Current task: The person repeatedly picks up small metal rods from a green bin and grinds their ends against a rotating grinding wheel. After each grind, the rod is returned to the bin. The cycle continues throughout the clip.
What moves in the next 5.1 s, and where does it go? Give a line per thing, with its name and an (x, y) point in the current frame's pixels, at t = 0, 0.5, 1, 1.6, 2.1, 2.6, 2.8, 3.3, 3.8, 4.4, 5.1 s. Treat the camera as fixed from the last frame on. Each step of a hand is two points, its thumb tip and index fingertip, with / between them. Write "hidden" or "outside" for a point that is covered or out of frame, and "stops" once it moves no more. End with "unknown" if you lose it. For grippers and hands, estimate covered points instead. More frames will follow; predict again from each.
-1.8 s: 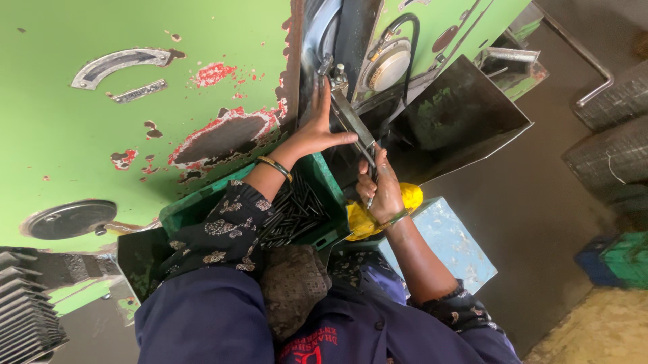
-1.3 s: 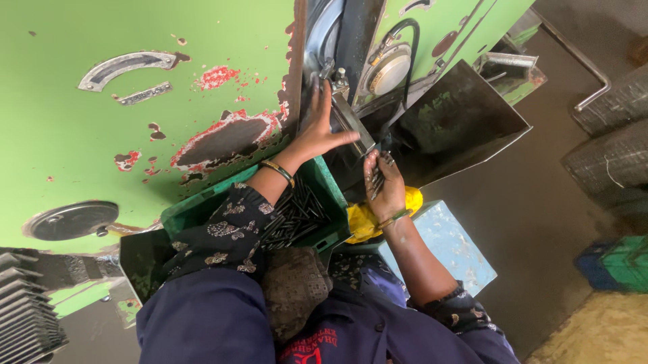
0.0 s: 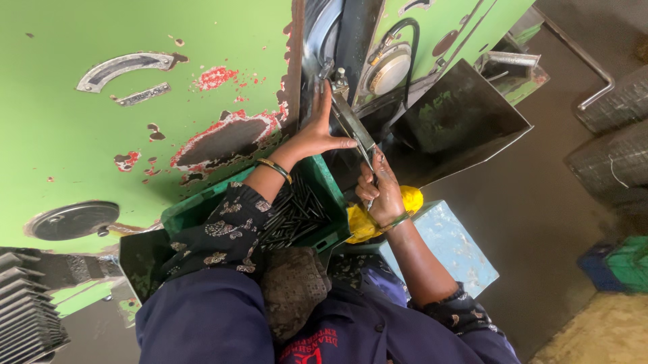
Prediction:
bunch of small metal rods: (372, 182) (372, 182) (378, 177) (373, 182) (370, 180) (374, 172) (377, 176) (378, 170) (373, 179) (384, 160) (383, 152)
left hand: (354, 147)/(324, 80) (341, 116)/(324, 80) (353, 140)/(323, 80) (344, 117)/(325, 79) (353, 144)/(322, 82) (348, 123)/(324, 79) (354, 145)/(322, 78) (341, 117)/(326, 80) (354, 143)/(322, 79) (355, 148)/(322, 81) (341, 119)/(326, 79)
right hand: (381, 156)/(370, 144) (380, 158)/(375, 153) (388, 156)/(385, 142) (384, 155)/(375, 149) (375, 161)/(372, 162) (378, 164)/(376, 155) (384, 160)/(380, 153) (388, 156)/(378, 140) (389, 154)/(369, 140) (391, 147)/(400, 138) (396, 145)/(400, 136)

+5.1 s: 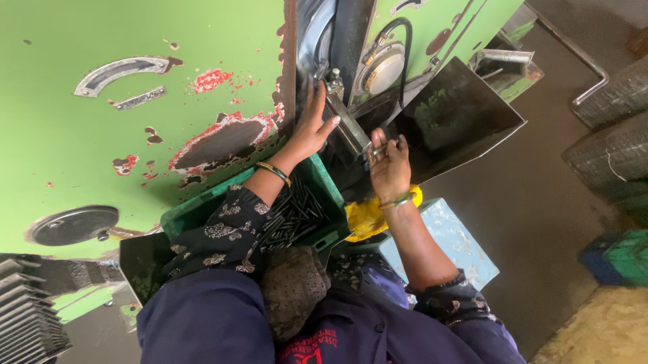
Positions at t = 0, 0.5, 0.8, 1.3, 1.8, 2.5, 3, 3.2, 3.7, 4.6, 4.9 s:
bunch of small metal rods: (380, 151) (357, 156) (359, 152) hidden hidden hidden hidden hidden hidden hidden hidden
left hand: (337, 119)/(321, 80) (337, 113)/(320, 79) (349, 139)/(319, 81) (351, 143)/(317, 82) (339, 120)/(321, 81) (336, 114)/(319, 82) (293, 194)/(307, 151) (264, 208)/(265, 178) (278, 195)/(283, 175) (274, 191)/(285, 168) (275, 190)/(288, 168)
right hand: (393, 144)/(396, 135) (379, 154)/(374, 158) (375, 155)/(372, 157) (377, 153)/(371, 155) (375, 152)/(369, 157) (373, 153)/(369, 157) (372, 156)/(369, 161) (366, 159)/(362, 163) (301, 224)/(289, 211) (264, 225)/(254, 216) (268, 229)/(257, 217)

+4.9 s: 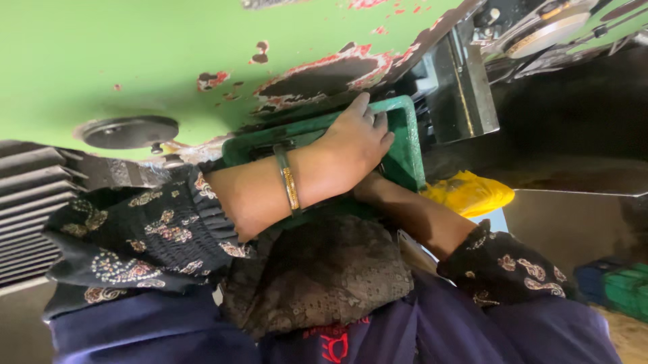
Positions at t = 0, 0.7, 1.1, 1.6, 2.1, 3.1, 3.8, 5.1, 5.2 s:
bunch of small metal rods: hidden hidden hidden (374, 183) (380, 178) (502, 168) (492, 159) stops
left hand: (368, 156)/(389, 132) (371, 160)/(396, 137) (378, 150)/(420, 114) (379, 157)/(414, 122) (377, 154)/(412, 121) (411, 147)/(463, 113) (476, 107)/(462, 22) (469, 90)/(471, 21) (466, 85)/(471, 22)

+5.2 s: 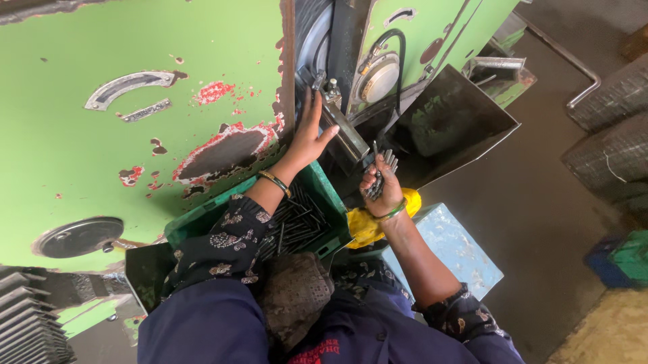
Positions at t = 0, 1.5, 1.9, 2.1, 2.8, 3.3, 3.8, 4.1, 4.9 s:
left hand: (337, 128)/(318, 90) (348, 148)/(316, 90) (335, 126)/(318, 91) (333, 124)/(318, 91) (349, 149)/(315, 89) (350, 148)/(314, 92) (337, 126)/(319, 89) (336, 123)/(318, 89) (333, 118)/(318, 91)
right hand: (382, 158)/(380, 159) (382, 159)/(381, 153) (382, 157)/(380, 154) (383, 157)/(384, 151) (379, 157)/(371, 159) (375, 161)/(374, 145) (376, 161)/(374, 154) (377, 159)/(375, 166) (377, 159)/(372, 153)

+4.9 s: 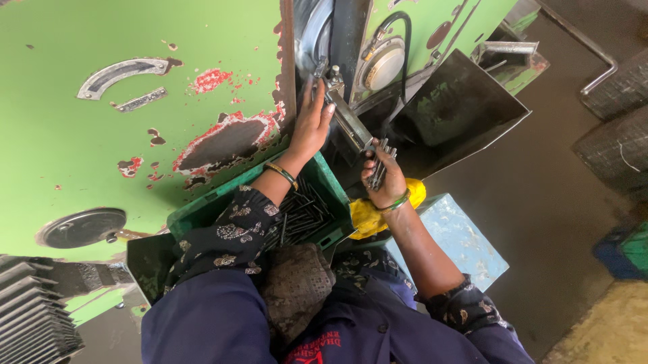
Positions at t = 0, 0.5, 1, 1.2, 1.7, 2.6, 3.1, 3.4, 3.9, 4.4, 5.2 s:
left hand: (335, 107)/(320, 78) (351, 135)/(319, 78) (336, 113)/(321, 78) (340, 113)/(320, 78) (339, 112)/(319, 78) (352, 137)/(319, 78) (338, 112)/(320, 77) (345, 123)/(319, 78) (338, 112)/(321, 77) (353, 141)/(318, 78) (343, 119)/(320, 76)
right hand: (381, 148)/(376, 142) (379, 149)/(377, 139) (380, 149)/(382, 135) (379, 152)/(383, 138) (378, 151)/(376, 156) (382, 148)/(375, 145) (383, 147)/(380, 151) (381, 150)/(375, 155) (381, 150)/(377, 146) (382, 149)/(381, 135) (379, 149)/(373, 159)

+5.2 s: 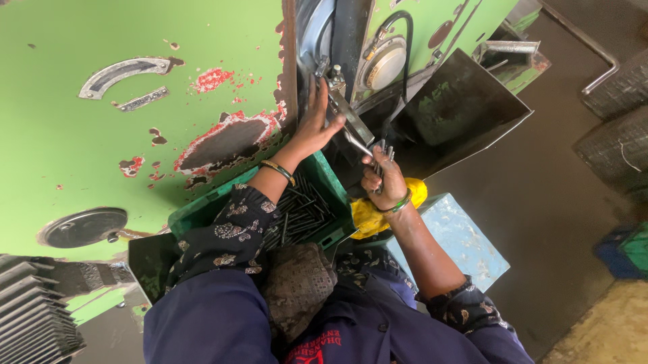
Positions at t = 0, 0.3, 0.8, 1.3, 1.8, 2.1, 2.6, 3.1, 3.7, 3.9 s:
left hand: (344, 119)/(322, 76) (351, 131)/(321, 79) (354, 139)/(319, 79) (343, 118)/(322, 77) (351, 131)/(319, 78) (348, 125)/(321, 78) (355, 142)/(318, 80) (345, 121)/(320, 78) (350, 131)/(320, 77) (351, 133)/(320, 78)
right hand: (381, 148)/(374, 158) (380, 148)/(369, 155) (380, 151)/(377, 140) (384, 149)/(382, 156) (380, 152)/(374, 158) (380, 149)/(373, 152) (391, 146)/(384, 136) (391, 147)/(384, 148) (380, 153)/(377, 156) (377, 152)/(375, 154)

